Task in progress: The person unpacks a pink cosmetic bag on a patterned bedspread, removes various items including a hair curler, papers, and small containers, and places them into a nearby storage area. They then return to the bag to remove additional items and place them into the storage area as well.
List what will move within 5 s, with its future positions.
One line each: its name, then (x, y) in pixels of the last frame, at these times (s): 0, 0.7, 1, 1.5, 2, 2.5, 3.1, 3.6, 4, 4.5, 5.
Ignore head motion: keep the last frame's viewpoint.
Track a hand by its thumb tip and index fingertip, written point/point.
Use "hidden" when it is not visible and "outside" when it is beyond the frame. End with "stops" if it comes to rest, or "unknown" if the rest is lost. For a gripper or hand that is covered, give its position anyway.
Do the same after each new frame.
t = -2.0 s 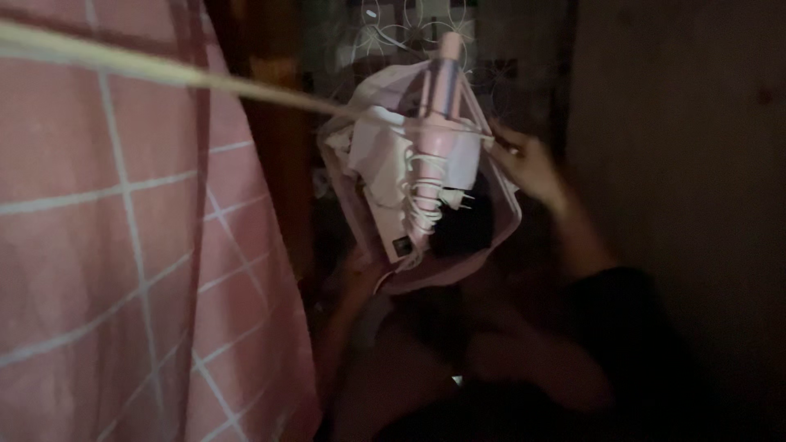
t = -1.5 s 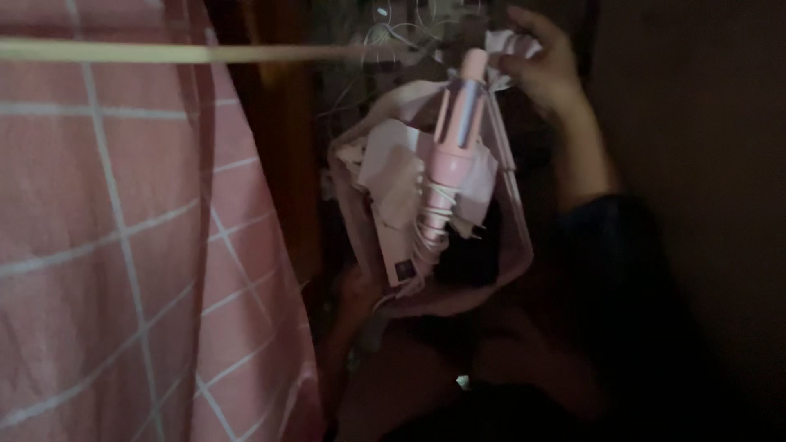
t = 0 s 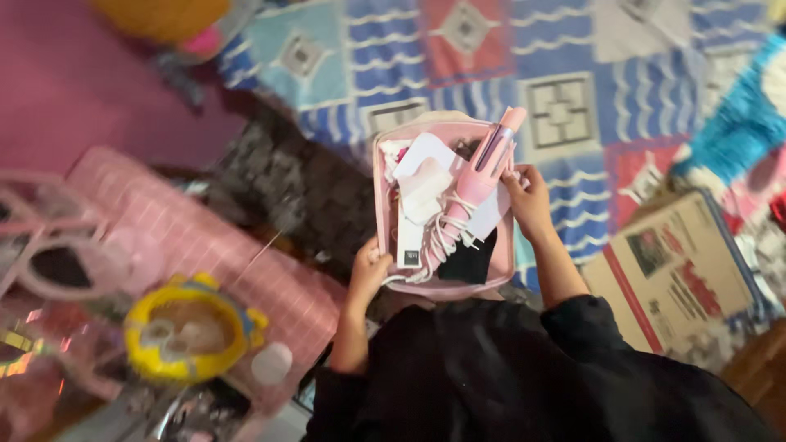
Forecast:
pink plastic bin: (445, 206) (549, 179) (555, 147) stops
pink hair curler with white cord: (472, 187) (472, 187) (472, 187) (472, 187) (504, 180) (488, 130) (456, 104) (576, 43) stops
light pink sock: (517, 179) (596, 199) (591, 184) (473, 148) (468, 108) (466, 122) stops
beige sock: (422, 196) (422, 196) (557, 136) (506, 154) (507, 98) (515, 91) stops
black socks: (468, 260) (468, 260) (468, 260) (468, 260) (468, 260) (468, 260) (468, 260) (468, 260) (480, 221) (496, 217) (467, 182)
folded white paper with handwriting: (484, 211) (484, 211) (484, 211) (484, 211) (484, 211) (484, 211) (498, 195) (470, 196) (447, 173) (451, 164) (484, 168)
left hand: (389, 256)/(391, 234) (468, 190)/(467, 181) (525, 178)/(536, 163) (484, 161)/(478, 145) (480, 133)/(464, 89) (495, 159)/(490, 134) (436, 143)/(428, 122) (519, 180)/(522, 156) (468, 138)/(462, 137) (461, 143)/(453, 131) (502, 175)/(498, 167)
right hand: (510, 171)/(511, 172) (593, 192)/(596, 191) (580, 196)/(592, 187) (509, 189)/(515, 179) (494, 170)/(514, 180) (482, 165)/(508, 146) (543, 183)/(571, 183) (506, 199)/(499, 194) (509, 204)/(537, 202) (521, 209)/(546, 200) (499, 194)/(509, 174)

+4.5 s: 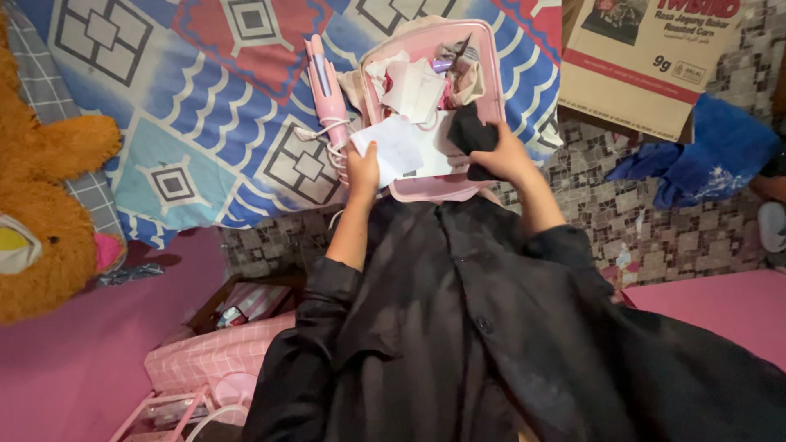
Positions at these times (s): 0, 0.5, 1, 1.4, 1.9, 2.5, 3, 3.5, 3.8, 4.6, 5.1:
black socks: (472, 138) (410, 151) (377, 148) (353, 139) (334, 153) (278, 138) (265, 119) stops
grey-beige crumpled socks: (464, 76) (464, 76) (437, 91) (432, 74) (342, 129) (225, 150) hidden hidden hidden hidden hidden
folded white paper with handwriting: (388, 149) (412, 153) (438, 158) (438, 158) (438, 158) (438, 158) (438, 157) (499, 124) (536, 130) (473, 153) (488, 88)
white booklet: (437, 150) (437, 150) (437, 150) (437, 150) (437, 150) (437, 150) (437, 150) (449, 154) (480, 132) (460, 93) (505, 33)
small yellow box: hidden hidden hidden hidden hidden hidden hidden hidden (438, 164) (423, 155) (415, 150)
left hand: (373, 143)/(358, 135) (423, 156)/(417, 140) (391, 160)/(390, 149) (367, 147)/(364, 132) (350, 160)/(342, 148) (309, 148)/(253, 143) (410, 175)/(406, 155) (426, 170)/(437, 152) (423, 159)/(430, 141) (421, 126)/(420, 110) (429, 158)/(404, 142)
right hand: (470, 158)/(488, 121) (434, 180)/(429, 146) (452, 104)/(456, 73) (460, 94)/(466, 78) (383, 159)/(378, 138) (379, 185)/(376, 177) (455, 164)/(461, 117) (518, 119)/(517, 120) (567, 105)/(555, 103) (482, 89)/(473, 73) (522, 46)/(526, 28)

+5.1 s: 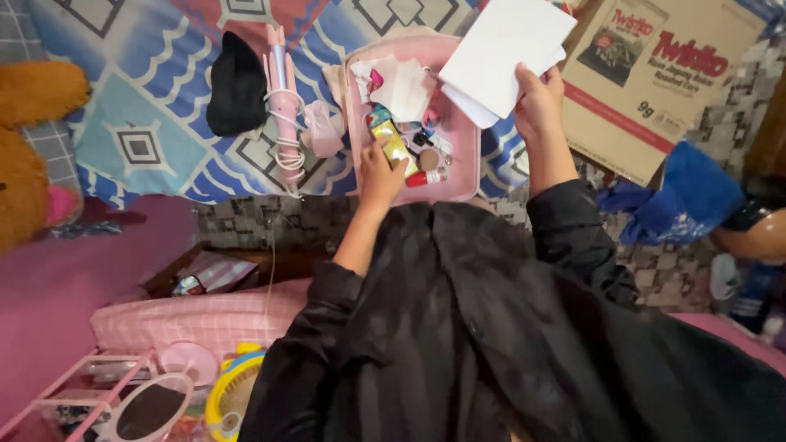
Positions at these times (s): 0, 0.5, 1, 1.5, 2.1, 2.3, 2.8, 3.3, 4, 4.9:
folded white paper with handwriting: (479, 101) (446, 23) (439, 15) hidden hidden hidden hidden hidden hidden hidden
white booklet: (506, 52) (500, 8) (497, 2) stops
small yellow box: (394, 147) (388, 149) (390, 152) (392, 154) (397, 147) (398, 128) (399, 138) stops
white tissue sheet: (404, 90) (404, 90) (405, 94) (452, 121) (522, 89) (519, 99) (507, 118) (501, 120) (490, 124) (494, 99)
small crumpled white tissue: (368, 71) (368, 71) (368, 71) (368, 71) (368, 71) (368, 71) (390, 84) (394, 90) (435, 139) outside
multicolored lanyard: (379, 115) (379, 115) (379, 115) (418, 118) (471, 115) (482, 130) (464, 148) (449, 140) (474, 145) (413, 45)
left hand: (407, 159)/(384, 136) (410, 167)/(367, 136) (406, 174)/(372, 144) (405, 175)/(374, 154) (406, 167)/(386, 142) (403, 131)/(392, 108) (382, 99)/(383, 91) (389, 110)/(386, 108) (460, 146)/(459, 111) outside
right hand: (521, 65)/(528, 47) (496, 22)/(491, 24) (409, 134)/(391, 92) (442, 131)/(443, 120) (515, 90)/(499, 97) (512, 106)/(497, 112) (492, 126)/(498, 124) (457, 172)/(462, 143) (488, 143)/(463, 129) (506, 86)/(495, 79)

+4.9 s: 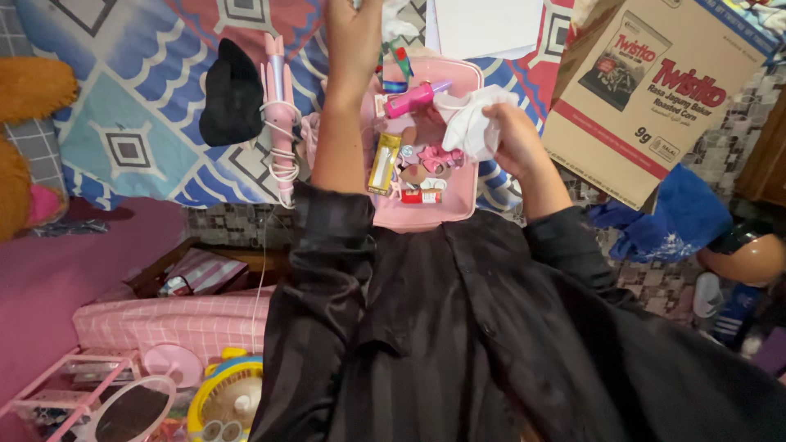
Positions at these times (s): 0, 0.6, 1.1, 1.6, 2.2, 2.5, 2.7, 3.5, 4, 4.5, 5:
small yellow box: (384, 163) (384, 163) (384, 163) (388, 151) (424, 159) (443, 184) (435, 197) (299, 316) outside (107, 422) (101, 361)
white tissue sheet: (475, 123) (464, 135) (455, 149) (452, 141) (427, 192) hidden hidden hidden hidden hidden (150, 312)
multicolored lanyard: (395, 69) (376, 49) (348, 26) (320, 2) (320, 2) (320, 2) (320, 2) (320, 2) (320, 2) (320, 2) hidden
left hand: outside (373, 75)/(379, 49) (350, 13)/(334, 10) (406, 171)/(378, 146) (434, 179)/(417, 147) (397, 157)/(389, 161) (415, 162)/(421, 160) (323, 250)/(328, 237) (224, 364)/(201, 357) (164, 355)/(163, 352) (144, 318)/(148, 318)
right hand: (487, 110)/(476, 103) (477, 124)/(472, 125) (464, 138)/(455, 138) (460, 134)/(452, 126) (421, 158)/(418, 139) (443, 160)/(434, 149) (428, 188)/(420, 168) (315, 261)/(312, 252) (184, 371)/(199, 372) (130, 358)/(165, 363) (152, 293)/(161, 294)

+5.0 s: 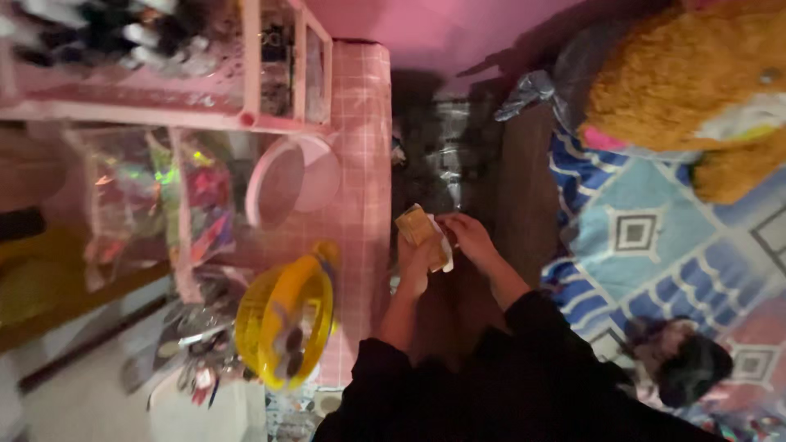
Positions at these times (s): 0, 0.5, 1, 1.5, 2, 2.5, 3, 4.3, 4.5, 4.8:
small yellow box: (421, 233) (388, 179) (401, 168) (453, 166) (444, 169) hidden hidden (470, 175) stops
pink striped pouch: hidden (377, 140) (401, 148) (445, 157) (446, 176) (444, 173) (437, 169) (438, 131) stops
left hand: (436, 237)/(420, 220) (395, 181)/(380, 180) (416, 176)/(394, 165) (461, 179)/(448, 158) (457, 179)/(439, 179) (445, 186)/(439, 178) (437, 202)/(432, 188) (519, 333)/(531, 327) (570, 425)/(583, 421) outside
right hand: (450, 221)/(439, 222) (383, 152)/(389, 144) (422, 161)/(419, 149) (464, 182)/(465, 184) (478, 204)/(479, 201) (457, 197)/(457, 185) (442, 182)/(444, 172) (552, 362)/(564, 349) outside/(590, 434) outside

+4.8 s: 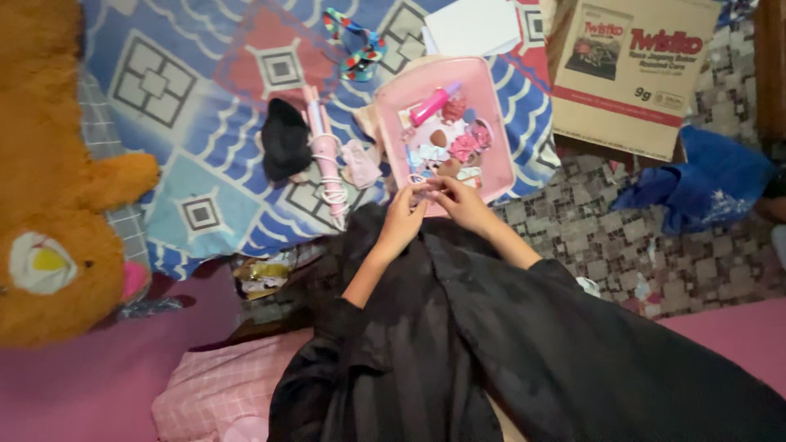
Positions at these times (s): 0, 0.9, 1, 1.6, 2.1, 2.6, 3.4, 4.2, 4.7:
small bottle with red cap: (471, 189) (471, 189) (471, 189) (477, 177) (483, 147) (472, 162) (489, 146) stops
small pink scissors: hidden hidden hidden (468, 123) (443, 119) (441, 121) (449, 127) (468, 147) (480, 160)
thin black cosmetic stick: hidden hidden (476, 147) (476, 147) (476, 147) (476, 147) (479, 147) (482, 143) (457, 152)
brown makeup sponge: (438, 138) (438, 138) (438, 138) (438, 138) (438, 138) (438, 138) (438, 138) (438, 138) (459, 139)
left hand: (425, 204)/(424, 188) (457, 158)/(457, 152) (456, 155)/(456, 153) (458, 141)/(460, 127) (443, 134)/(449, 132) (442, 138)/(442, 128) (449, 150)/(445, 144) (485, 150)/(483, 142) (463, 152)/(459, 153)
right hand: (435, 195)/(431, 182) (482, 151)/(474, 133) (486, 135)/(479, 117) (494, 165)/(488, 145) (494, 148)/(495, 141) (479, 169)/(477, 158) (479, 156)/(482, 148) (485, 149)/(484, 146) (483, 125)/(478, 108)

